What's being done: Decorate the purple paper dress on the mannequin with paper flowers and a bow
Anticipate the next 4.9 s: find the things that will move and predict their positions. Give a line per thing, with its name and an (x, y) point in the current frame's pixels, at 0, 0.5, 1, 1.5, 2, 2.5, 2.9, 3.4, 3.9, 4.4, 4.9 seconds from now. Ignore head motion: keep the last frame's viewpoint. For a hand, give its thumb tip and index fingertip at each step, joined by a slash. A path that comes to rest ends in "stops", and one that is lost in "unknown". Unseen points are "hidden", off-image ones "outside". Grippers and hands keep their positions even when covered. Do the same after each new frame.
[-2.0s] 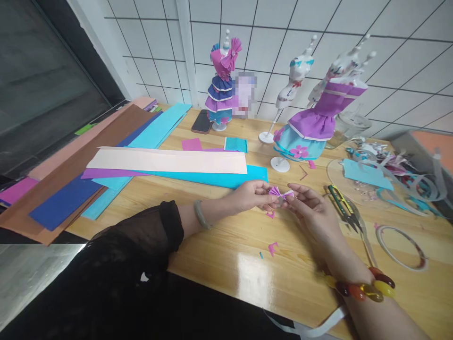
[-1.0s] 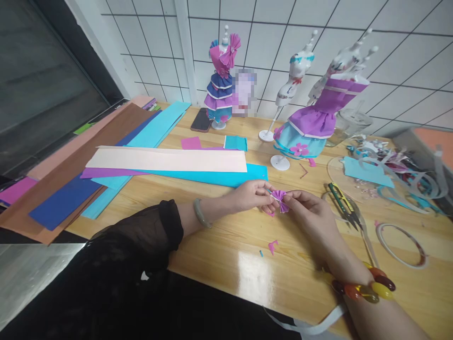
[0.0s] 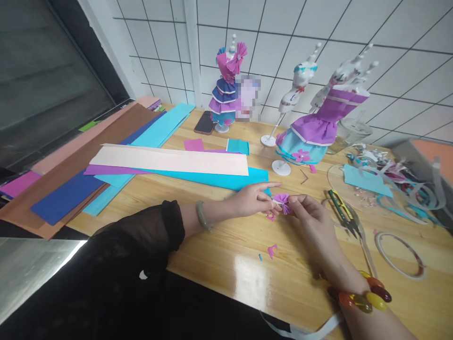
left hand: (281, 207)/(281, 185) (283, 206)/(281, 193) (283, 206)/(277, 205) (284, 210)/(276, 208) (284, 211)/(274, 209) (283, 210)/(275, 209) (283, 211)/(275, 209) (281, 210)/(278, 206) (288, 212)/(282, 210) (286, 205)/(278, 205) (283, 201)/(277, 206)
right hand: (289, 199)/(288, 205) (290, 200)/(288, 204) (286, 202)/(284, 205) (284, 205)/(282, 208) (287, 203)/(283, 207) (280, 205)/(276, 210) (283, 204)/(279, 212) (286, 202)/(281, 210) unknown

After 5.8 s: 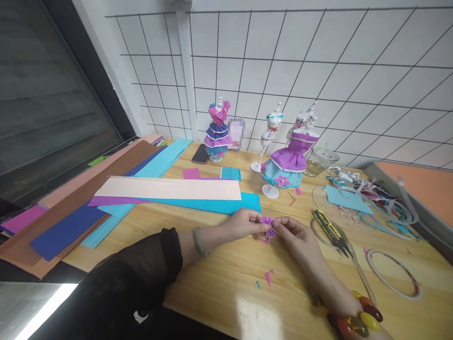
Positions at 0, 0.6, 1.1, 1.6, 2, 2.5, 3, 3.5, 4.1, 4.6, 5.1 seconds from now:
purple pleated paper bow: (268, 228) (268, 221) (270, 220) (267, 221) (268, 221) (268, 223) (269, 223) (279, 217) (286, 212) (293, 209) (308, 194)
left hand: (275, 229)/(271, 231) (270, 219)/(271, 224) (270, 226)/(269, 213) (271, 227)/(269, 214) (271, 226)/(269, 213) (273, 231)/(271, 217) (273, 229)/(270, 217) (271, 221)/(268, 214) (284, 156)/(277, 139) (299, 153)/(294, 127) (301, 155)/(294, 126)
right hand: (273, 223)/(271, 226) (272, 222)/(271, 226) (272, 223)/(272, 228) (271, 224)/(270, 229) (275, 221)/(273, 228) (269, 226)/(265, 230) (269, 226)/(268, 231) (278, 221)/(273, 224) (286, 217)/(283, 221) (295, 212)/(291, 208) (315, 196)/(310, 192)

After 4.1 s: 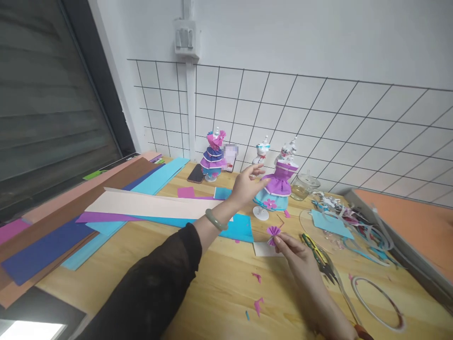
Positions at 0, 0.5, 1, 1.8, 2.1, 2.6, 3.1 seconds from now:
purple pleated paper bow: (274, 235) (281, 232) (292, 218) (303, 196) (314, 192) (291, 216) (278, 233)
mannequin in purple and light blue paper dress: (278, 185) (279, 188) (279, 189) (293, 201) (293, 202) (285, 194) (280, 192)
left hand: (270, 182)/(264, 167) (283, 180)/(278, 157) (285, 182)/(278, 156) (303, 190)/(295, 163) (301, 192)/(293, 165) (292, 183)/(286, 157) (286, 182)/(282, 158)
right hand: (273, 239)/(271, 244) (281, 235)/(279, 231) (298, 220)/(294, 216) (312, 198)/(312, 193) (320, 195)/(325, 193) (300, 214)/(296, 210) (293, 227)/(292, 221)

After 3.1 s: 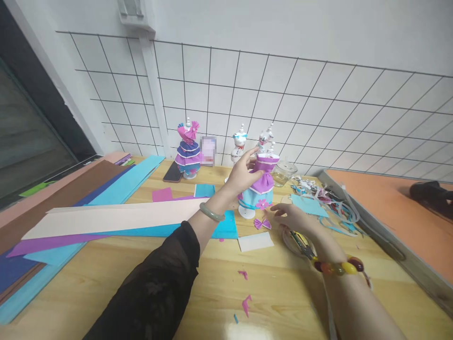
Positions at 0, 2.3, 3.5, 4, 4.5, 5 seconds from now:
yellow and green thread snips: (302, 244) (341, 235) (357, 268) stops
tape roll with trailing white strip: (297, 244) (309, 253) (313, 244) (323, 239) (319, 245) (306, 241)
left hand: (266, 173)/(261, 148) (292, 247)/(298, 252) (296, 255)/(291, 263) (305, 253)/(304, 259) (310, 255)/(306, 255) (300, 243)/(305, 248)
right hand: (276, 217)/(275, 211) (343, 233)/(341, 239) (316, 262)/(308, 263) (321, 261)/(313, 255) (311, 253)/(312, 264) (350, 265)/(355, 264)

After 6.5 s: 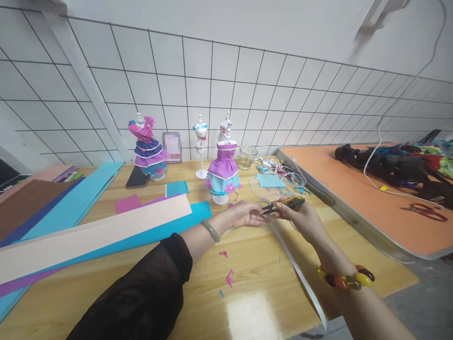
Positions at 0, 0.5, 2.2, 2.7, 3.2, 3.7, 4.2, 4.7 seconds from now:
yellow and green thread snips: (285, 205) (282, 205) (279, 229) (295, 232) (287, 228) stops
tape roll with trailing white strip: (266, 208) (265, 208) (266, 212) (259, 213) stops
left hand: (262, 212)/(268, 214) (261, 212)/(264, 214) (263, 222)/(271, 206) (262, 220)/(270, 200) (264, 208)/(275, 202) (261, 199)/(270, 198) (260, 197)/(270, 196) (270, 197)/(275, 197)
right hand: (276, 204)/(278, 201) (274, 202)/(276, 201) (278, 225)/(277, 222) (299, 232)/(290, 220) unknown

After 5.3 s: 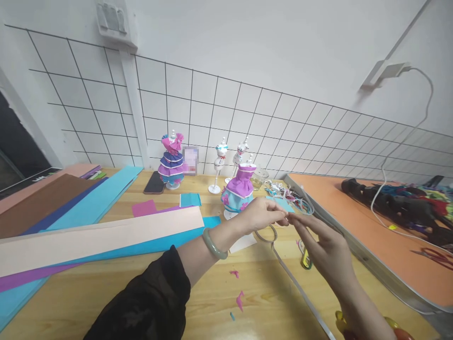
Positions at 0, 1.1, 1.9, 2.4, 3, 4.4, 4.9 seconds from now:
small piece of tape: (287, 215) (269, 212) (261, 205) (263, 192) (249, 181) stops
left hand: (289, 216)/(289, 222) (268, 210)/(271, 215) (264, 209)/(265, 213) (244, 192)/(248, 189) (244, 182)/(240, 164) (245, 182)/(245, 172) (246, 183)/(247, 173)
right hand: (297, 225)/(289, 217) (277, 210)/(271, 209) (264, 206)/(263, 210) (265, 195)/(262, 198) (251, 182)/(248, 185) stops

